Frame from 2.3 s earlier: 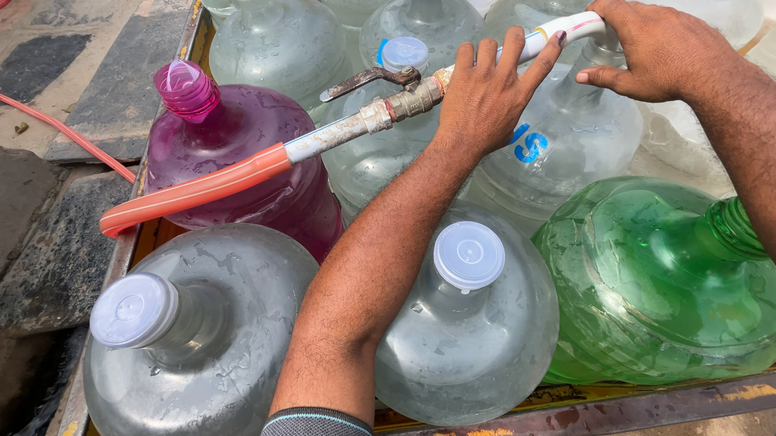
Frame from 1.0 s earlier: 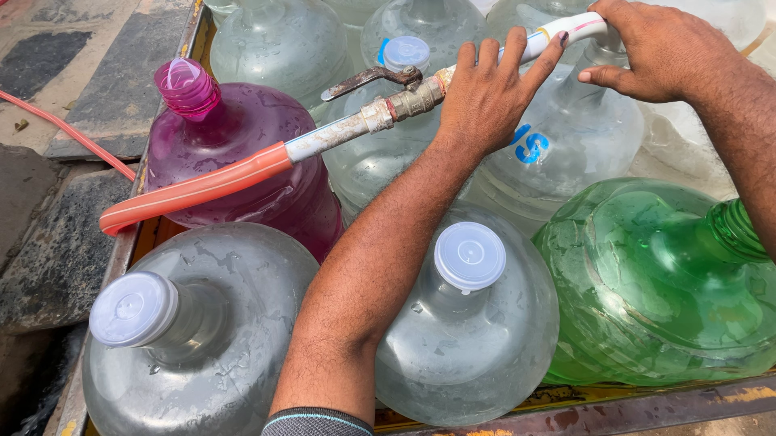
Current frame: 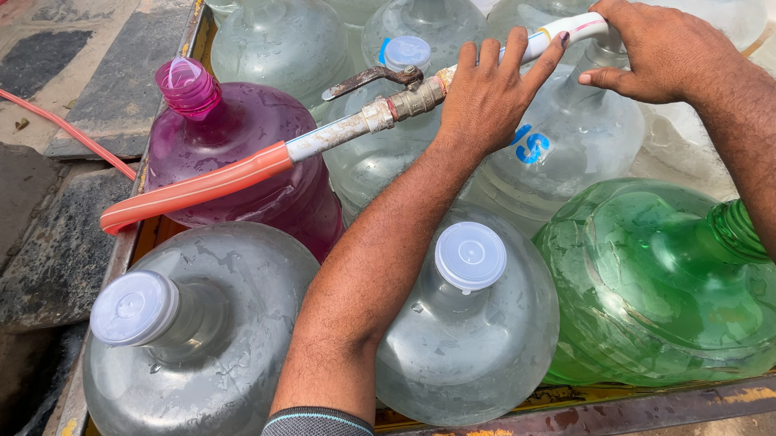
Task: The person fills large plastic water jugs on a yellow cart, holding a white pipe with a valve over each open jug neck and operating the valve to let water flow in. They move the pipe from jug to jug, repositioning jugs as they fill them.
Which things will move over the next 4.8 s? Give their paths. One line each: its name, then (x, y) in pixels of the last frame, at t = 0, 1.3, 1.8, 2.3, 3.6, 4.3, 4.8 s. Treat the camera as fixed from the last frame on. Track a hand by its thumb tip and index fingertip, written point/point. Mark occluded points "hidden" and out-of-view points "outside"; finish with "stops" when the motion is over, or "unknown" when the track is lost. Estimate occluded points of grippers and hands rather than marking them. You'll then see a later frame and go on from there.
right hand: (586, 84)/(601, 18) (596, 72)/(613, 18) stops

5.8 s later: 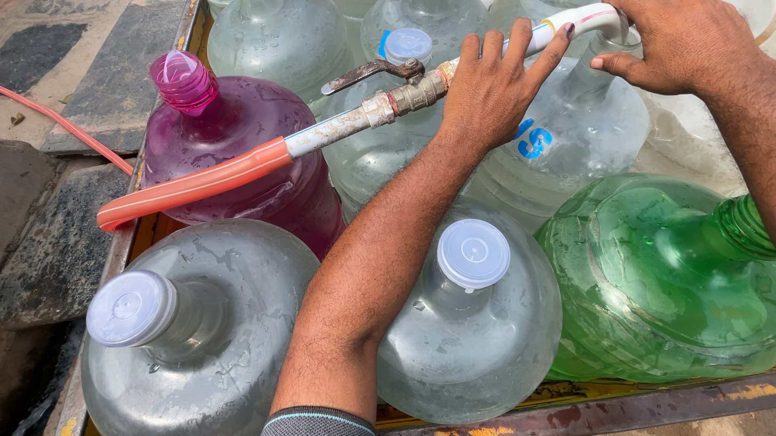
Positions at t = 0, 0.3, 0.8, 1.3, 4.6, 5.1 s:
white pipe with metal valve and orange hose: (412, 97) (411, 97) (411, 97) (411, 98) (517, 2) (600, 47)
left hand: (510, 75)/(564, 23) (510, 75)/(566, 22) (510, 75)/(564, 24) (510, 75)/(565, 23) (277, 36)/(276, 44) (349, 106)/(346, 92)

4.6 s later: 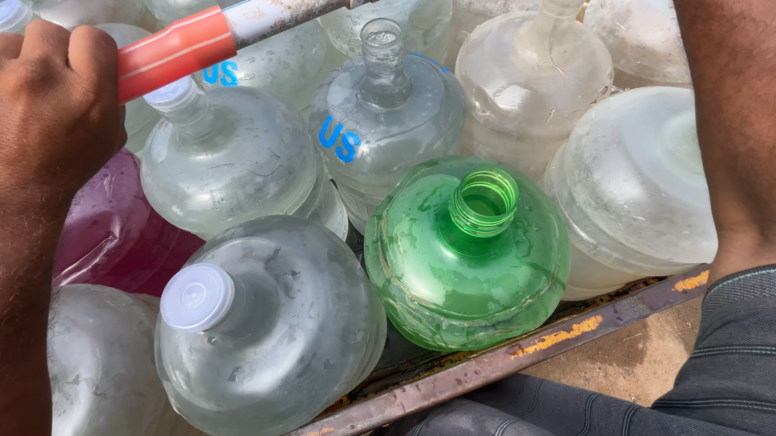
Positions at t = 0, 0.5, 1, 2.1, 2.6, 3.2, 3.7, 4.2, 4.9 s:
white pipe with metal valve and orange hose: (333, 4) (408, 38) (404, 58) (368, 78) stops
pale lavender plastic jug cap: hidden hidden hidden outside (703, 10) (423, 13) (235, 15) (330, 16) hidden
left hand: (76, 92)/(72, 101) (176, 145)/(160, 135) (236, 196)/(208, 151) outside outside unknown

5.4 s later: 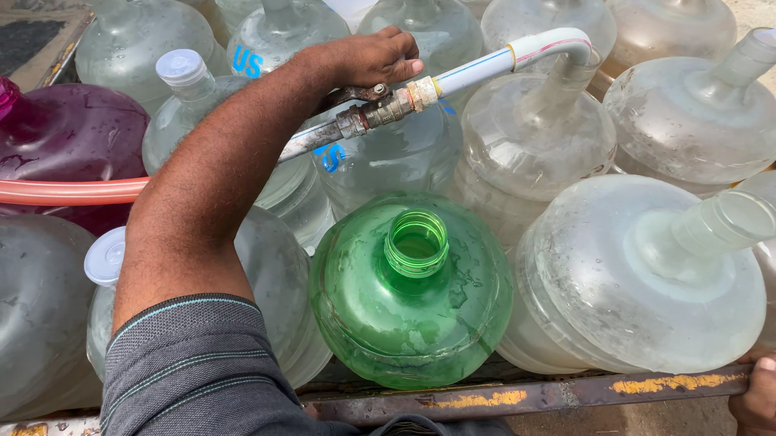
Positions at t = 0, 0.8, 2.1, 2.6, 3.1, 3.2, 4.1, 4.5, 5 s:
white pipe with metal valve and orange hose: (386, 110) (386, 110) (386, 110) (386, 110) (386, 110) (386, 110) (386, 110) (386, 110) (364, 97)
left hand: (419, 67)/(411, 61) (399, 85)/(389, 73) unknown
right hand: (764, 355)/(735, 361) (757, 383)/(726, 377) (754, 388)/(734, 386) (758, 369)/(742, 375) (751, 317)/(760, 313) (692, 323)/(705, 318) (572, 94)/(579, 43) (502, 96)/(525, 7) (499, 99)/(500, 16)

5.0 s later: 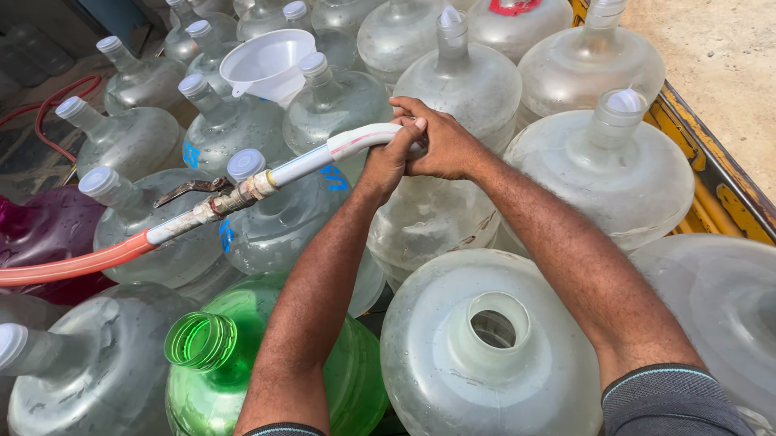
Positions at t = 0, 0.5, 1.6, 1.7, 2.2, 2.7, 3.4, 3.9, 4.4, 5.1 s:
left hand: (416, 124)/(421, 136) (442, 120)/(446, 129) (449, 113)/(455, 118) (450, 115)/(456, 118) (446, 120)/(453, 119) stops
right hand: (403, 172)/(391, 99) (418, 162)/(418, 117) (429, 165)/(421, 112) (431, 167)/(422, 112) (429, 170)/(421, 114) (428, 171)/(418, 113) stops

